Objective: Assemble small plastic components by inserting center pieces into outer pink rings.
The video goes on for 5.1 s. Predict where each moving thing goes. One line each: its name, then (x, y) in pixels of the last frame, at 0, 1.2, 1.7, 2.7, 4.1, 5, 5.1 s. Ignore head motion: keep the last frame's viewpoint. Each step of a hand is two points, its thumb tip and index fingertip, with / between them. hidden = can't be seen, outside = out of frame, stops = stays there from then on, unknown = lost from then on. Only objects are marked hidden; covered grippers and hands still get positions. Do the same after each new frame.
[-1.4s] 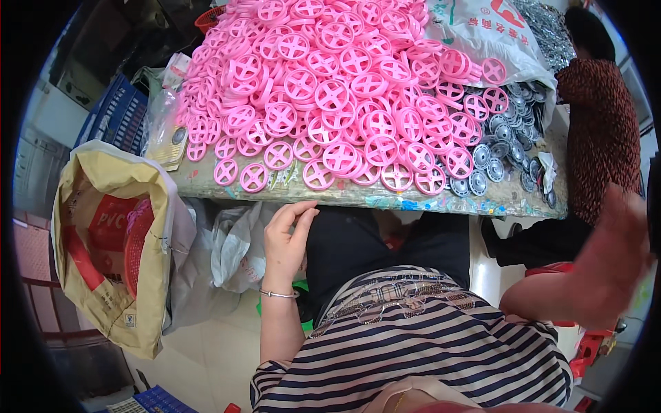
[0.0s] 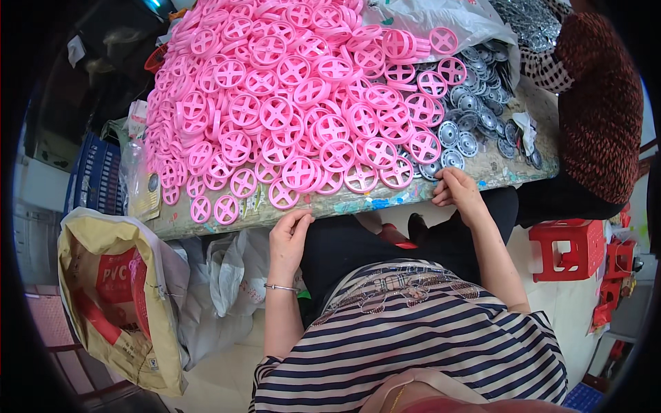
pink spoked ring: hidden hidden hidden hidden (360, 193) (371, 184) (374, 185)
left hand: (306, 217)/(308, 210) (313, 158)/(312, 150) (311, 162)/(312, 155) (330, 200)/(302, 168) (350, 186)/(360, 178) (361, 187)/(368, 171) (366, 191)/(369, 173)
right hand: (445, 172)/(436, 177) outside outside (295, 337)/(277, 323) (413, 177)/(412, 162) (393, 183)/(386, 157) (386, 189)/(380, 163)

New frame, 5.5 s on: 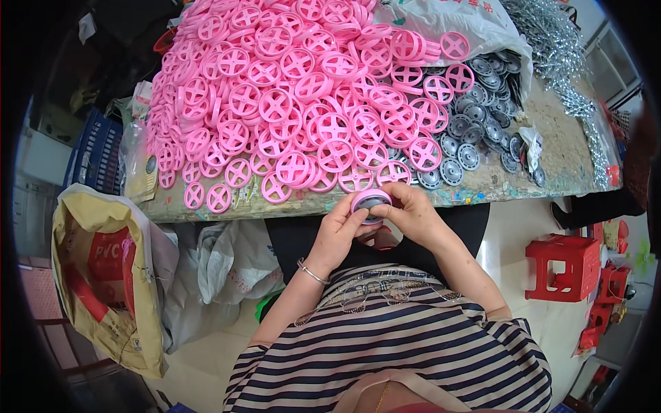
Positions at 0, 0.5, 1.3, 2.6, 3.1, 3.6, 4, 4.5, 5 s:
pink spoked ring: (371, 204) (375, 197) (379, 211) (365, 240) (365, 239) (365, 239) (368, 241) (366, 242) (373, 240)
gray center disc: (371, 208) (375, 202) (374, 218) (366, 241) (365, 241) (366, 240) (368, 242) (367, 243) (374, 240)
left hand: (363, 211)/(367, 189) (367, 207)/(366, 180) (388, 219)/(384, 199) (361, 231)/(367, 231) (360, 230)/(365, 230) (359, 229)/(365, 230) (363, 233)/(368, 234) (362, 235)/(364, 235) (256, 236)/(258, 235)
right hand: (375, 209)/(373, 193) (378, 205)/(375, 194) (380, 215)/(375, 207) (370, 227)/(366, 233) (368, 226)/(366, 232) (367, 227)/(365, 232) (371, 227)/(368, 234) (370, 229)/(366, 234) (375, 227)/(373, 234)

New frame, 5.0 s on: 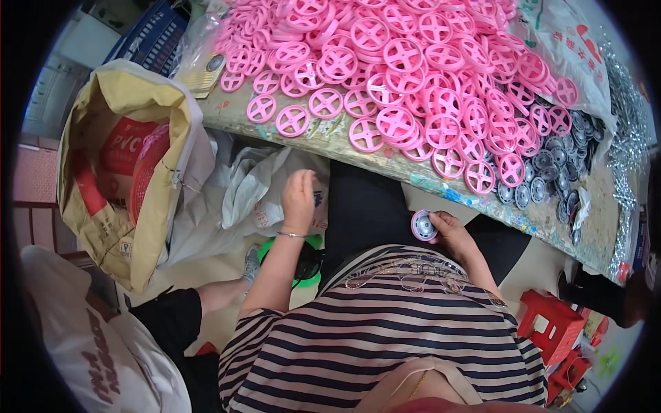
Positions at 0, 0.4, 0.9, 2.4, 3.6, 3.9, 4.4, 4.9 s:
pink spoked ring: (423, 226) (426, 229) (430, 230) (299, 201) hidden hidden hidden hidden
white woven sack: (266, 190) (279, 189) (282, 193) (292, 214) (317, 213) (323, 216) (311, 209) (327, 207)
left hand: (312, 176)/(313, 175) (271, 189)/(255, 173) (281, 176)/(265, 156) (339, 255)/(344, 249) (311, 241)/(310, 235) (320, 229)/(318, 224) (353, 178)/(352, 164) (353, 179)/(348, 191)
right hand: (432, 214)/(424, 220) (432, 217)/(426, 225) (435, 218)/(431, 227) (329, 209)/(331, 190) (408, 207)/(403, 195) (412, 210)/(407, 200) (425, 209)/(425, 197) (446, 140)/(457, 115)

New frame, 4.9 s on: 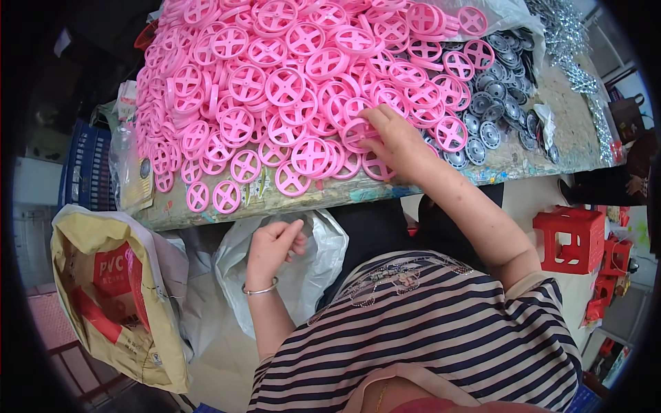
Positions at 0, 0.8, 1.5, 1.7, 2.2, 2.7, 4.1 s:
pink spoked ring: (359, 135) (384, 181) (373, 181) (382, 187) (388, 186) (380, 204) hidden
gray center disc: (475, 151) (471, 147) (392, 178) (393, 177) (389, 189) (381, 205) hidden
left hand: (300, 224)/(303, 235) (368, 180)/(378, 166) (379, 177)/(371, 155) (384, 189)/(380, 166) (382, 195)/(382, 165) (362, 200)/(368, 180) (340, 179)/(348, 168)
right hand: (364, 143)/(363, 112) (476, 161)/(477, 141) (409, 175)/(394, 149) (408, 174)/(393, 151) (403, 185)/(393, 156) (392, 202)/(383, 195) (384, 183)/(385, 167)

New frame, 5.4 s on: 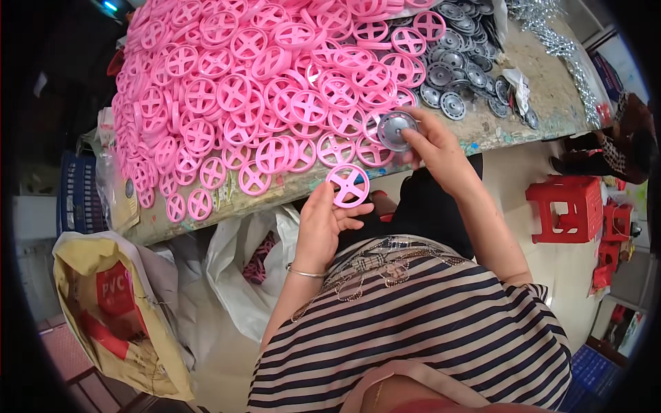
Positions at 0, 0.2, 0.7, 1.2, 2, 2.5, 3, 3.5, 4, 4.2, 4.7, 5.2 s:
pink spoked ring: (347, 186) (345, 180) (355, 180) (359, 195) (262, 252) hidden hidden hidden hidden hidden hidden hidden
gray center disc: (397, 131) (399, 120) (357, 180) (359, 195) (265, 253) hidden hidden hidden hidden hidden hidden hidden
pink spoked ring: hidden hidden (381, 134) (381, 134) (379, 129) (362, 191) (355, 189) (358, 185) (365, 193) (365, 190) (358, 200) (284, 228)
gray center disc: hidden hidden hidden hidden hidden hidden (461, 96) (360, 185) (367, 197) (366, 196) (358, 201) (284, 227)
left hand: (321, 185)/(343, 180) (325, 179)/(343, 173) (340, 182)/(349, 167) (356, 204)/(355, 184) (260, 258)/(250, 249) (354, 196)/(354, 180) (343, 190)/(351, 178) (353, 191)/(352, 168) (352, 196)/(355, 175) (351, 195)/(352, 174) (329, 192)/(350, 173) (267, 221)/(271, 216)
right hand: (405, 132)/(399, 111) (404, 121)/(401, 105) (369, 179)/(358, 152) (365, 199)/(363, 188) (387, 141)/(386, 118) (377, 186)/(372, 177) (451, 109)/(456, 95) (373, 182)/(363, 153) (364, 192)/(360, 185) (361, 191)/(360, 186) (364, 181)/(351, 183) (381, 184)/(375, 171)

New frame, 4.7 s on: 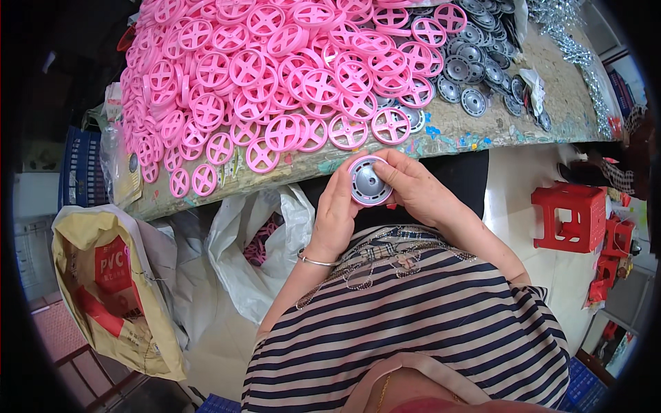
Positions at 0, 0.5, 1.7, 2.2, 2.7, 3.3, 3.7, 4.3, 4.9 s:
pink spoked ring: (369, 181) (289, 205) hidden hidden hidden hidden hidden hidden hidden
gray center disc: (369, 182) (289, 205) hidden hidden hidden hidden hidden hidden hidden
pink spoked ring: (390, 126) (390, 126) (361, 173) (363, 164) (368, 175) (258, 225) (268, 236) hidden hidden
gray center disc: (413, 119) (413, 119) (404, 119) (365, 165) (369, 178) (259, 225) hidden hidden hidden
pink spoked ring: (353, 78) (353, 78) (353, 78) (353, 78) (353, 78) (353, 78) (352, 82) (351, 171) (361, 166)
gray center disc: (473, 101) (473, 101) (473, 101) (473, 101) (473, 101) (473, 101) (473, 101) (473, 101) (447, 103)
left hand: (339, 169)/(362, 154) (272, 198)/(277, 193) (348, 168)/(359, 162) (360, 171)/(360, 151) (359, 179)/(360, 157) (248, 222)/(252, 215) (262, 226)/(253, 221) (348, 170)/(354, 159) (352, 171)/(357, 155)
right hand: (376, 162)/(363, 163) (392, 168)/(387, 154) (402, 131)/(407, 106) (378, 165)/(370, 138) (373, 179)/(370, 167) (393, 102)/(389, 88) (349, 98)/(356, 85) (444, 113)/(444, 102) (450, 109)/(447, 90)

